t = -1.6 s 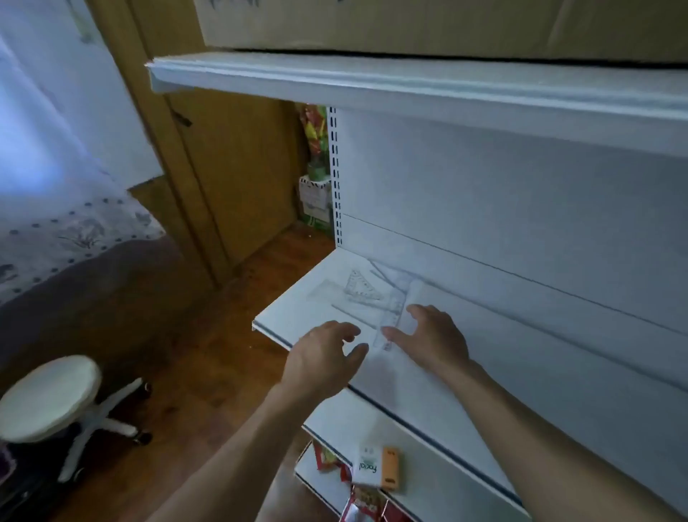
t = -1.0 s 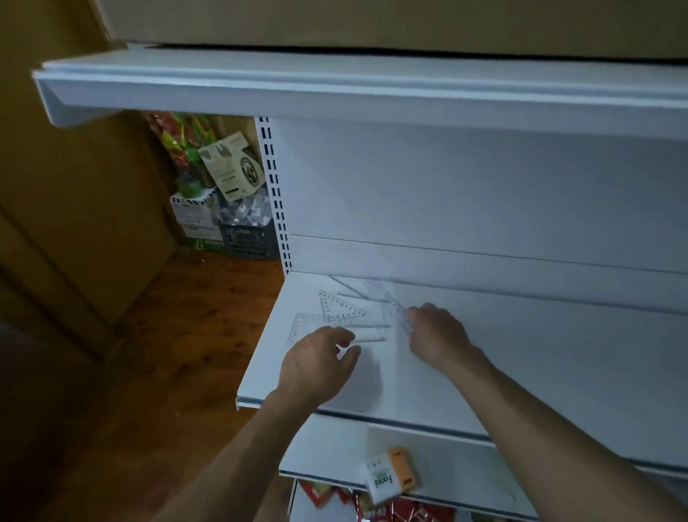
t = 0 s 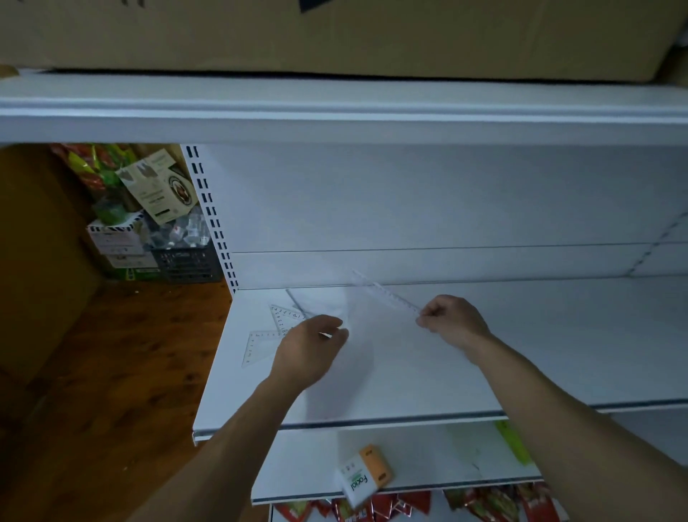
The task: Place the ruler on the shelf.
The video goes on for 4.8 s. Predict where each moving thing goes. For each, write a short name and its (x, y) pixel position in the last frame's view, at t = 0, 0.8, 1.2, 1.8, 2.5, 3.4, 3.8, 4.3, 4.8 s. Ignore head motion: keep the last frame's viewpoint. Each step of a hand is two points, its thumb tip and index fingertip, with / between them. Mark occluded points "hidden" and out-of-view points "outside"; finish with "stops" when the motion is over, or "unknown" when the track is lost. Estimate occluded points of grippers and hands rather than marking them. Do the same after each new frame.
clear straight ruler: (391, 296) (512, 337) outside outside outside outside outside outside outside
left hand: (344, 326)/(341, 319) (471, 344)/(473, 329) outside outside outside outside outside outside outside
right hand: (416, 321)/(423, 319) (560, 351)/(566, 347) outside outside outside outside outside outside outside

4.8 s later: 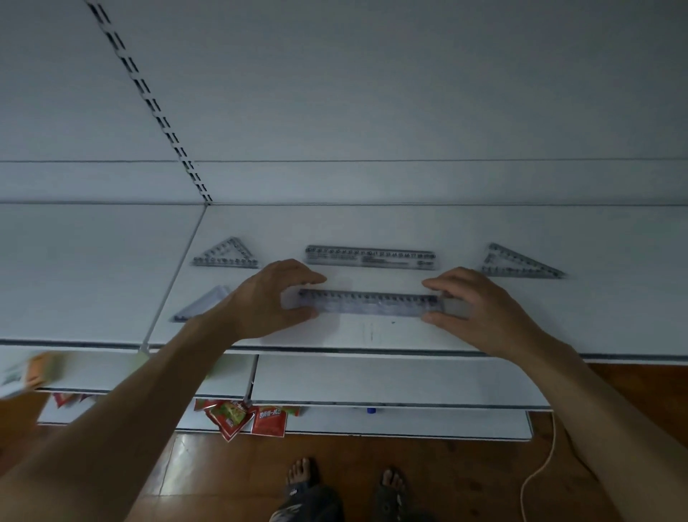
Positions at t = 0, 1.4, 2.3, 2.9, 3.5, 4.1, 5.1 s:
left hand: (320, 309)/(321, 279) outside outside outside outside outside outside
right hand: (424, 316)/(423, 287) outside outside outside outside outside outside

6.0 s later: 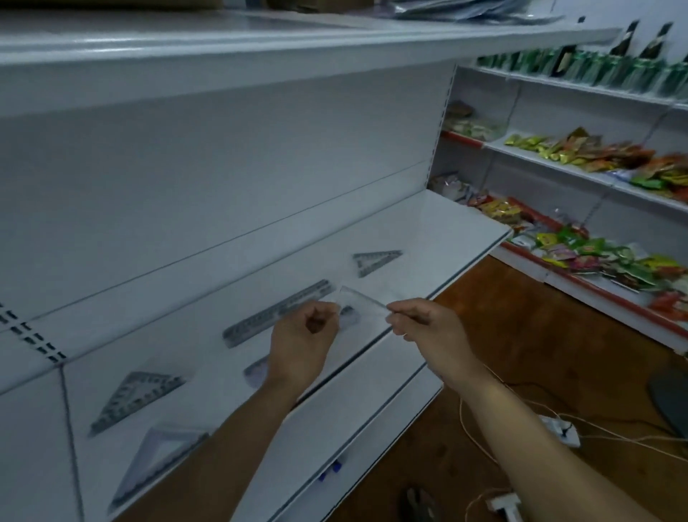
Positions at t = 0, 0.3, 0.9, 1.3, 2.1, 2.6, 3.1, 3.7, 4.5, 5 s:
clear triangle ruler: (355, 305) (380, 267) (397, 274) (400, 281) stops
left hand: (335, 315)/(338, 311) (364, 278)/(367, 271) (398, 287)/(384, 272) (397, 290)/(390, 286) (405, 288)/(393, 287) (399, 289)/(384, 283) outside unknown
right hand: (390, 314)/(386, 307) (406, 270)/(400, 264) (416, 265)/(416, 266) (415, 271)/(415, 271) (420, 272)/(418, 272) (395, 251)/(388, 250) (151, 405)/(137, 390) unknown

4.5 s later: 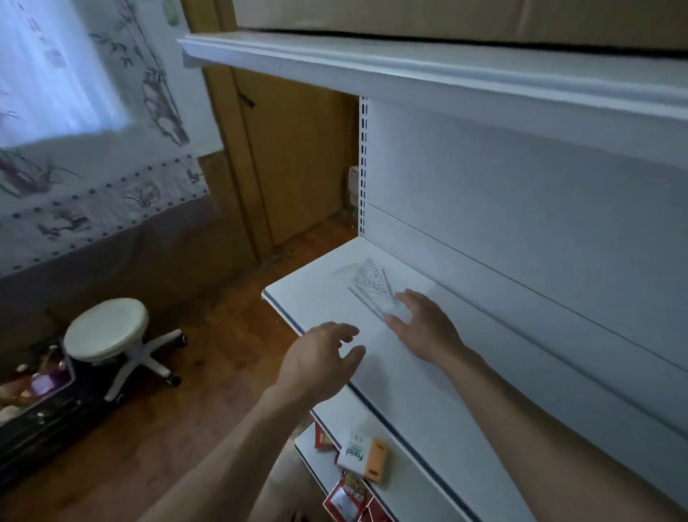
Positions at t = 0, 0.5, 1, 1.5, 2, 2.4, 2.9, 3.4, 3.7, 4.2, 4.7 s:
clear triangle ruler: (392, 287) (392, 287) (390, 280) (379, 260) (419, 301) (590, 462) hidden hidden hidden hidden hidden
left hand: (367, 340)/(362, 322) (350, 292)/(356, 280) (354, 283)/(363, 274) (359, 261)/(370, 257) (390, 300)/(403, 299) (539, 452)/(559, 456) unknown
right hand: (385, 312)/(396, 291) (389, 292)/(398, 290) (393, 284)/(400, 285) (370, 271)/(374, 272) (428, 286)/(423, 288) (677, 502)/outside unknown

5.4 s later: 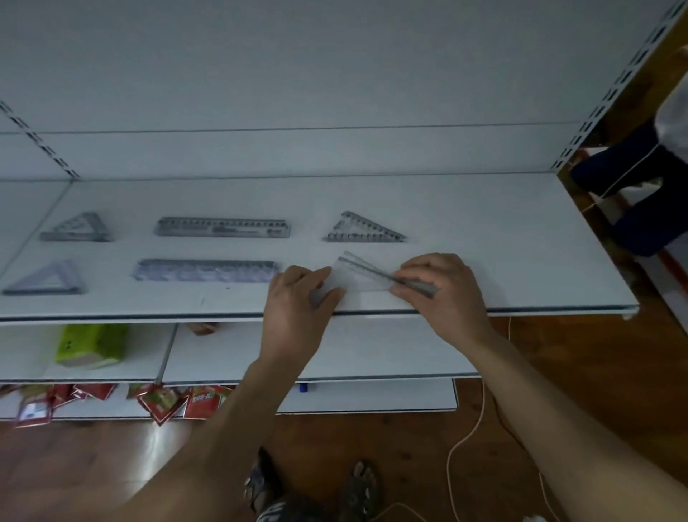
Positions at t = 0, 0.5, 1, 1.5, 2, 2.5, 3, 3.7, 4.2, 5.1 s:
left hand: (336, 289)/(325, 269) (333, 287)/(322, 271) (333, 288)/(325, 273) (327, 298)/(319, 271) (50, 308)/(53, 284) outside outside outside outside outside
right hand: (393, 284)/(395, 275) (392, 288)/(398, 274) (393, 288)/(397, 278) (405, 274)/(404, 260) (149, 240)/(153, 218) outside outside outside outside outside

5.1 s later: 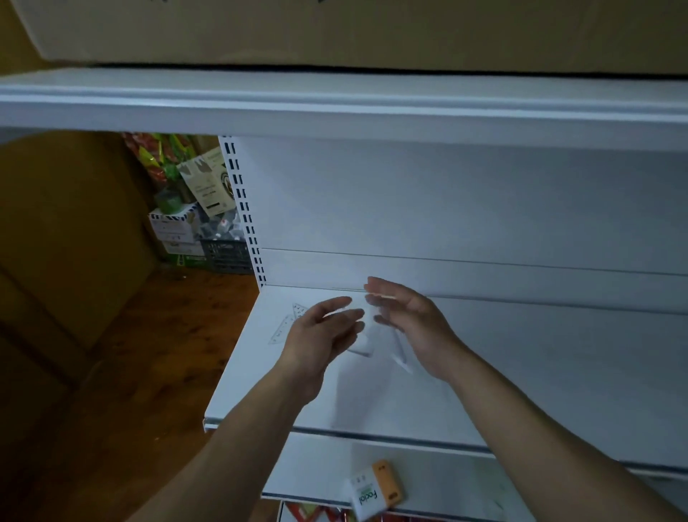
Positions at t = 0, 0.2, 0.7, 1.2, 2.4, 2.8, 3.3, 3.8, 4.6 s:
clear triangle ruler: (391, 339) (358, 299) (437, 311) outside outside outside outside outside outside
left hand: (353, 311)/(351, 299) (337, 302)/(330, 294) (409, 319)/(417, 311) outside outside outside outside outside outside
right hand: (379, 305)/(364, 292) (381, 311)/(370, 317) (465, 323)/(456, 327) outside outside outside outside outside outside

